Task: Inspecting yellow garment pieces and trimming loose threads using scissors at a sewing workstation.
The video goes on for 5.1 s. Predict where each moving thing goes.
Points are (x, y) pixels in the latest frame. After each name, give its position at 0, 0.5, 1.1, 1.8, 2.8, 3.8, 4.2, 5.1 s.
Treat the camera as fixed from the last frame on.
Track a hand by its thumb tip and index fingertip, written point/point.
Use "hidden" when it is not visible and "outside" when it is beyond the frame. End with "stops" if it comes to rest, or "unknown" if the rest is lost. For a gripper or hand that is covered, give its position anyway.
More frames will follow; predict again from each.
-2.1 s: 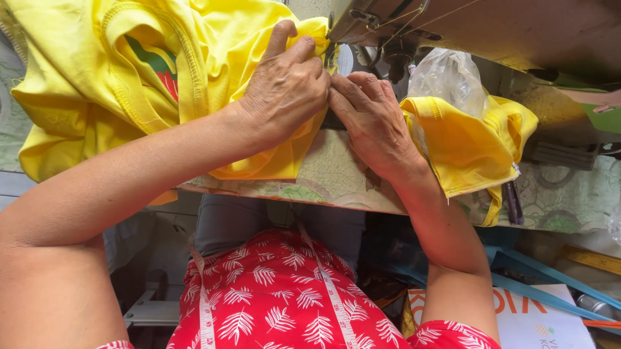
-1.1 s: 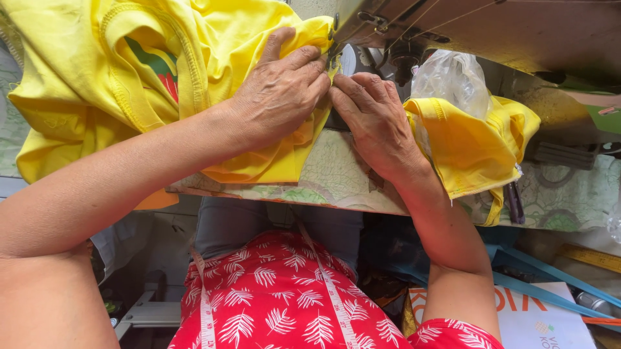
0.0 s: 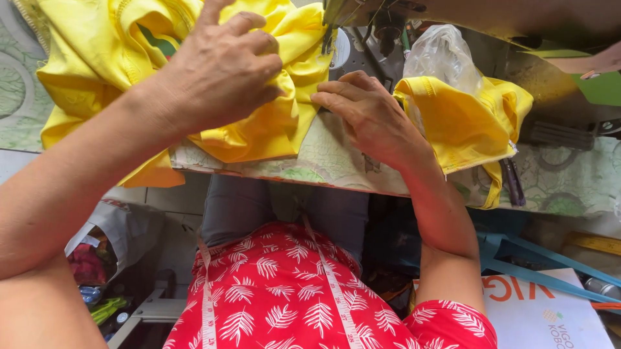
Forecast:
large yellow T-shirt: (175, 68) (181, 70) (190, 56) (194, 61) (197, 64) (183, 59) (180, 59) (177, 57)
left hand: (281, 84)/(262, 76) (290, 101)/(270, 87) (291, 73)/(295, 86) (304, 75)/(307, 72) (310, 62)/(312, 71) (311, 79)/(317, 79) (310, 77)/(315, 78) (309, 68)/(313, 71)
right hand: (340, 103)/(313, 94) (313, 127)/(304, 109) (310, 132)/(312, 133) (335, 104)/(327, 98) (336, 110)/(330, 101) (355, 89)/(325, 69) (352, 85)/(324, 66) (362, 126)/(340, 112)

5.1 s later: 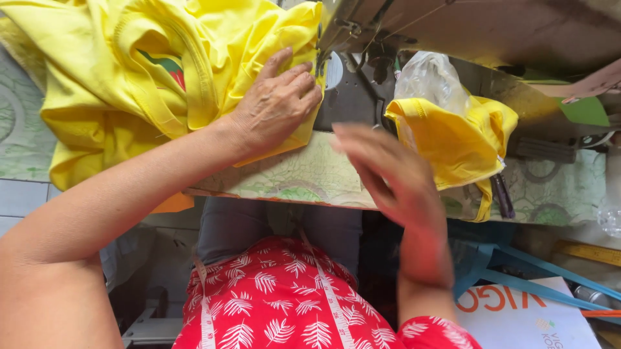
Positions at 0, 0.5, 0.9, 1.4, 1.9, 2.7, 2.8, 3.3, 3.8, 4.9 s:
large yellow T-shirt: (177, 85) (188, 84) (183, 84) (189, 83) (181, 89) (176, 88) (177, 86) (179, 83) (186, 82) (188, 79)
left hand: (307, 93)/(311, 96) (305, 109)/(298, 105) (290, 95)/(278, 100) (286, 112)/(285, 106) (290, 111)/(289, 110) (281, 117)/(274, 105) (278, 127)/(274, 108) (286, 126)/(295, 103) (306, 103)/(298, 105) (309, 107)/(308, 100)
right hand: (362, 154)/(342, 142) (522, 226)/(527, 220) (527, 217)/(526, 188) (523, 219)/(531, 205) (372, 216)/(381, 194) (283, 161)/(288, 141) (287, 158)/(290, 148) (301, 151)/(300, 139) (328, 140)/(312, 136) (327, 139)/(315, 130)

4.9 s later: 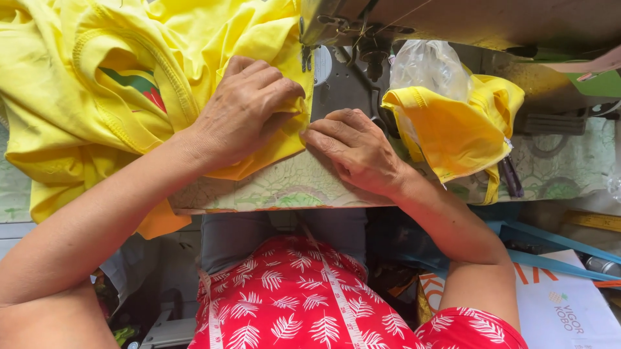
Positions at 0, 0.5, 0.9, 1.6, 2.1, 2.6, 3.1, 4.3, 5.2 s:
large yellow T-shirt: (157, 95) (161, 95) (163, 94) (158, 92) (158, 92) (157, 88) (151, 82) (136, 114) (124, 125)
left hand: (295, 109)/(293, 102) (290, 103)/(295, 112) (291, 107)/(296, 113) (298, 125)/(295, 121) (295, 113)/(294, 113) (300, 100)/(293, 101) (301, 89)/(290, 90) (126, 169)/(108, 80) (219, 148)/(277, 138)
right hand: (319, 142)/(305, 133) (322, 144)/(302, 133) (322, 143)/(304, 132) (331, 122)/(309, 112) (334, 118)/(307, 102) (339, 110)/(309, 89) (343, 106)/(311, 79) (246, 140)/(249, 126) (258, 216)/(243, 213)

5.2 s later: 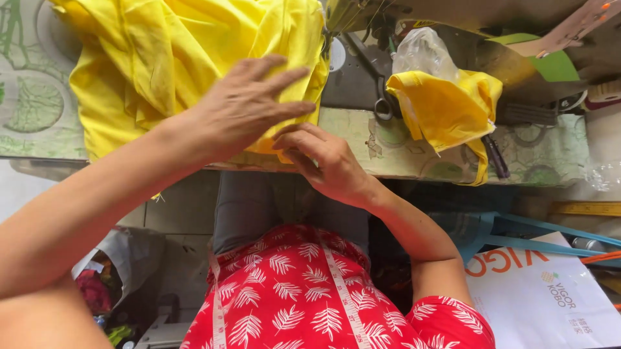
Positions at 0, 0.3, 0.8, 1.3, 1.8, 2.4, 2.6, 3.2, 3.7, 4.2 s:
large yellow T-shirt: (194, 70) (209, 71) (206, 55) (214, 59) (216, 57) (225, 51) (223, 62) (220, 60) (219, 57) (196, 49)
left hand: (255, 107)/(302, 99) (273, 57)/(271, 62) (285, 56)/(283, 42) (251, 14)/outside (257, 35)/(259, 40) (292, 91)/(304, 76) (262, 43)/(265, 46) (268, 42)/(269, 41) (304, 46)/(285, 54) (310, 85)/(324, 51)
right hand: (288, 150)/(277, 146) (322, 127)/(317, 108) (304, 84)/(306, 81) (321, 99)/(320, 76) (323, 99)/(320, 72) (323, 95)/(320, 86) (317, 97)/(324, 88) (323, 98)/(328, 90) (318, 92)/(329, 71) (331, 79)/(331, 72)

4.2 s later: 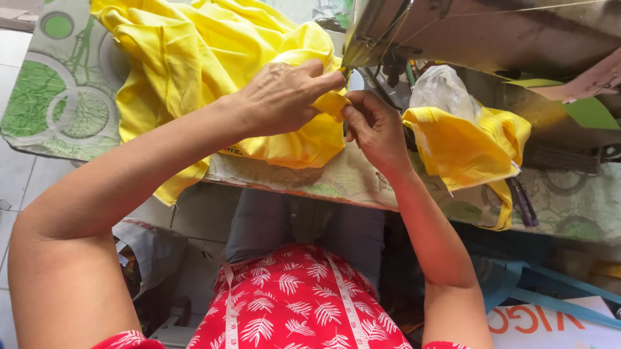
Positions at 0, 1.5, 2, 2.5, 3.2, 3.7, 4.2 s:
large yellow T-shirt: (218, 78) (235, 96) (237, 102) (238, 107) (236, 103) (230, 95) (228, 83)
left hand: (321, 114)/(336, 84) (336, 114)/(331, 117) (328, 148)/(327, 149) (324, 161)/(329, 163) (319, 143)/(320, 127) (305, 116)/(322, 107) (333, 106)/(326, 101)
right hand: (342, 110)/(342, 104) (314, 166)/(322, 147) (338, 180)/(336, 163) (351, 176)/(351, 166) (369, 150)/(365, 139) (365, 117)/(348, 110) (357, 126)/(339, 123)

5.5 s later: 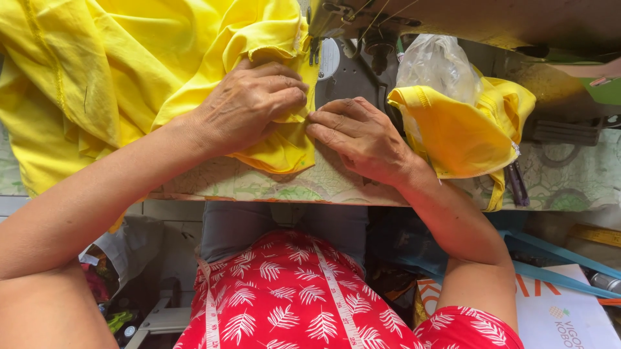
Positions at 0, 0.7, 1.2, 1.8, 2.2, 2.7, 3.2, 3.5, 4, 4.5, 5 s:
large yellow T-shirt: (160, 78) (157, 74) (161, 73) (155, 72) (154, 62) (165, 42) (163, 45) (162, 57) (164, 56) stops
left hand: (288, 106)/(297, 101) (288, 99)/(290, 102) (299, 115)/(306, 106) (303, 109)/(303, 106) (300, 98)/(305, 98) (295, 101)/(316, 84) (289, 98)/(300, 85) (292, 94)/(298, 98) (307, 97)/(302, 103) (317, 105)/(312, 109) (317, 110)/(315, 111)
right hand: (328, 128)/(309, 125) (329, 128)/(313, 127) (340, 123)/(322, 121) (337, 112)/(311, 94) (338, 106)/(314, 85) (348, 92)/(316, 72) (334, 119)/(319, 108) (325, 128)/(313, 119) (327, 131)/(311, 123) (323, 135)/(310, 131) (341, 128)/(322, 124)

